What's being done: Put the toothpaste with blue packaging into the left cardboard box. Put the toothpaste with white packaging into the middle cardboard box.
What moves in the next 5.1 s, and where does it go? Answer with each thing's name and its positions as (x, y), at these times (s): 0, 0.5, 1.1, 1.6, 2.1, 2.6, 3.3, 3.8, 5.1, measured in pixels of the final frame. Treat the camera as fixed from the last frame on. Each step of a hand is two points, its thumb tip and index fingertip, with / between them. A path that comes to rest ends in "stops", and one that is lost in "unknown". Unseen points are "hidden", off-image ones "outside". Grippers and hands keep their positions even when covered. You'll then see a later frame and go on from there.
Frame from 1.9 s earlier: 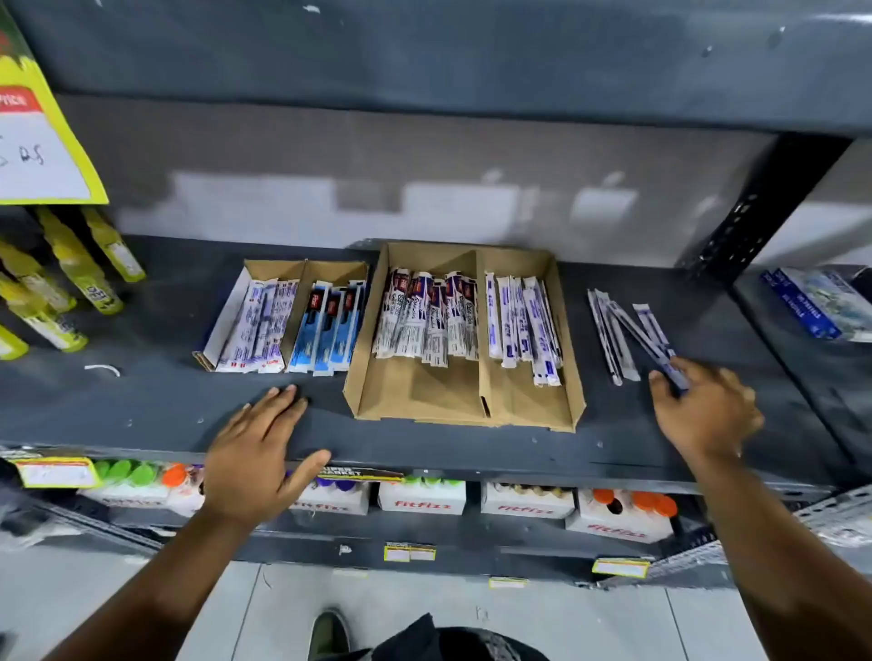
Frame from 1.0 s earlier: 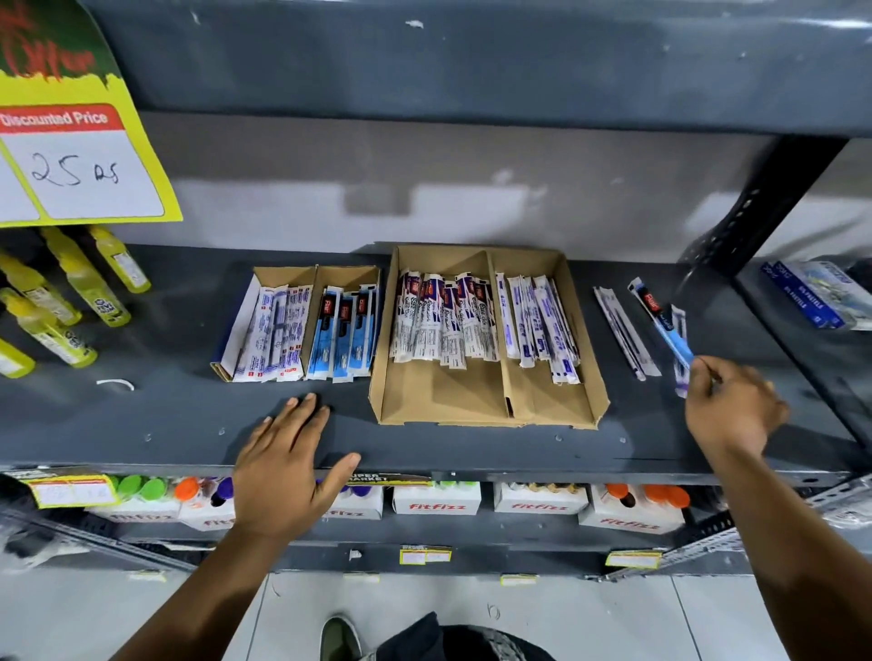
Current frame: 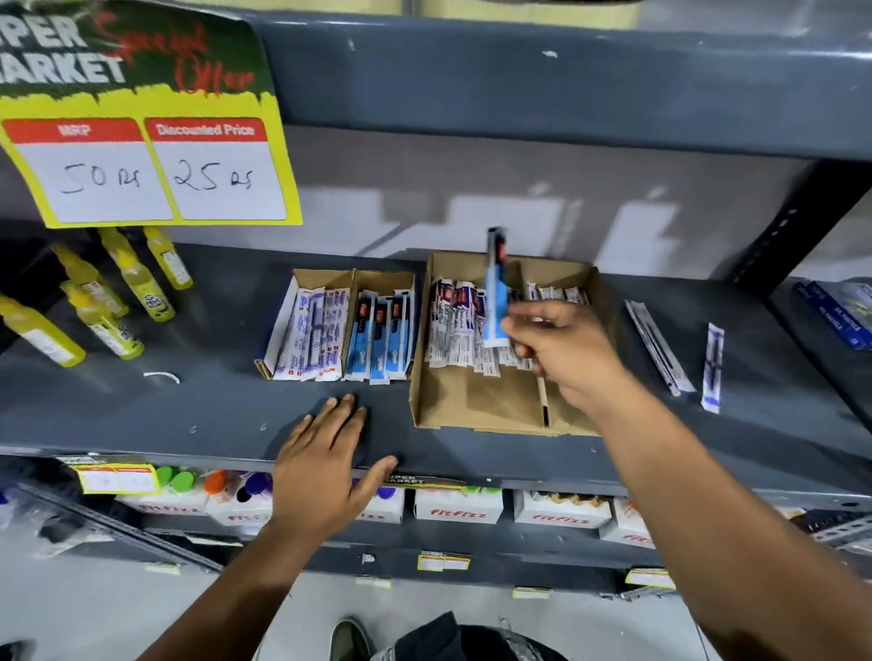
blue toothpaste packet: (496, 289) (386, 317) (387, 332) stops
white and purple toothpaste packet: (665, 348) (665, 348) (665, 348) (665, 348) (653, 338) (664, 327) (498, 325) (480, 337) (482, 329)
right hand: (501, 322)/(504, 310) (390, 334)/(386, 335) (405, 359)/(397, 351) (443, 297)/(421, 279) (661, 381)/(675, 383) (682, 361)/(681, 370) (557, 337)/(541, 328) (543, 347)/(532, 335) (662, 336)/(676, 348)

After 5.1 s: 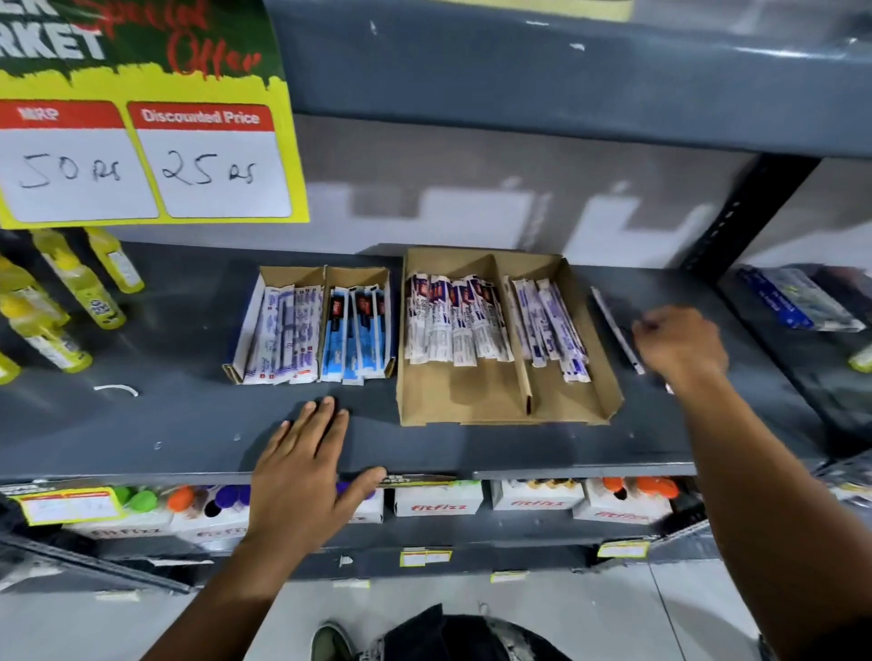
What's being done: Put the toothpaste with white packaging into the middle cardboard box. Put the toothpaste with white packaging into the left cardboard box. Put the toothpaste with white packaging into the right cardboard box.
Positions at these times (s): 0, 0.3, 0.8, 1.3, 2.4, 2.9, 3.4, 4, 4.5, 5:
white toothpaste packet with blue print: hidden (673, 343) (546, 345) (528, 366) (413, 324) (293, 328) (291, 303) (307, 329) stops
white toothpaste packet with blue print: (617, 330) (617, 330) (617, 330) (617, 330) (617, 330) (617, 330) (617, 330) (617, 330) (615, 325) (577, 294)
right hand: (635, 324)/(646, 335) (668, 378)/(687, 385) (618, 364)/(594, 355) (602, 373)/(577, 372) (448, 346)/(442, 340) (302, 333)/(298, 330) (311, 332)/(302, 315) (444, 307)/(435, 296) (642, 369)/(649, 368) (598, 334)/(593, 334)

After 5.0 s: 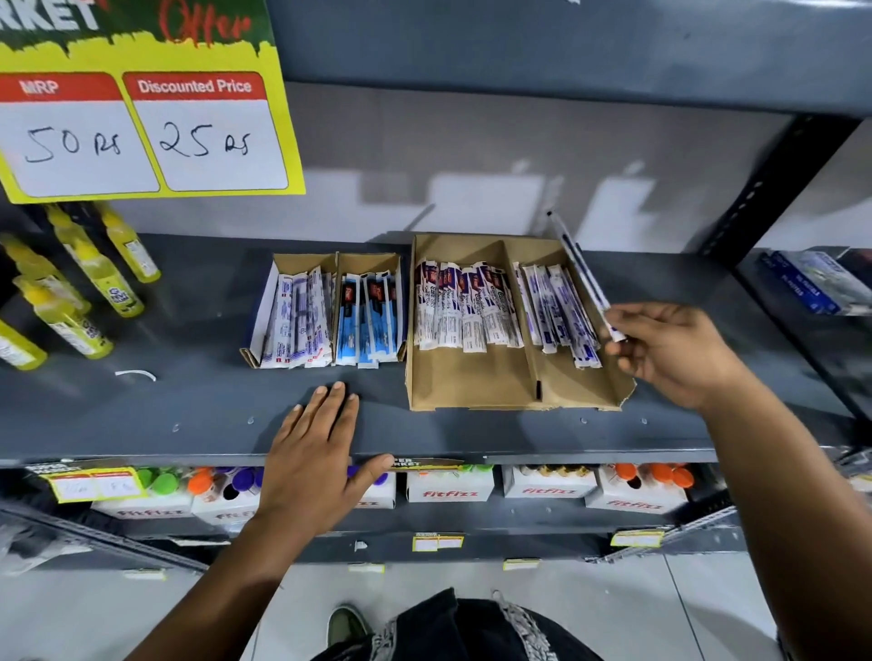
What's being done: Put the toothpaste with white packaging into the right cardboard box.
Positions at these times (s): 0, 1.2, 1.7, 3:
white toothpaste packet with blue print: (585, 275) (432, 289) (287, 323) (286, 325)
right hand: (607, 318)/(602, 318) (424, 297)/(415, 287) (323, 314)/(298, 328) (377, 279)/(348, 272)

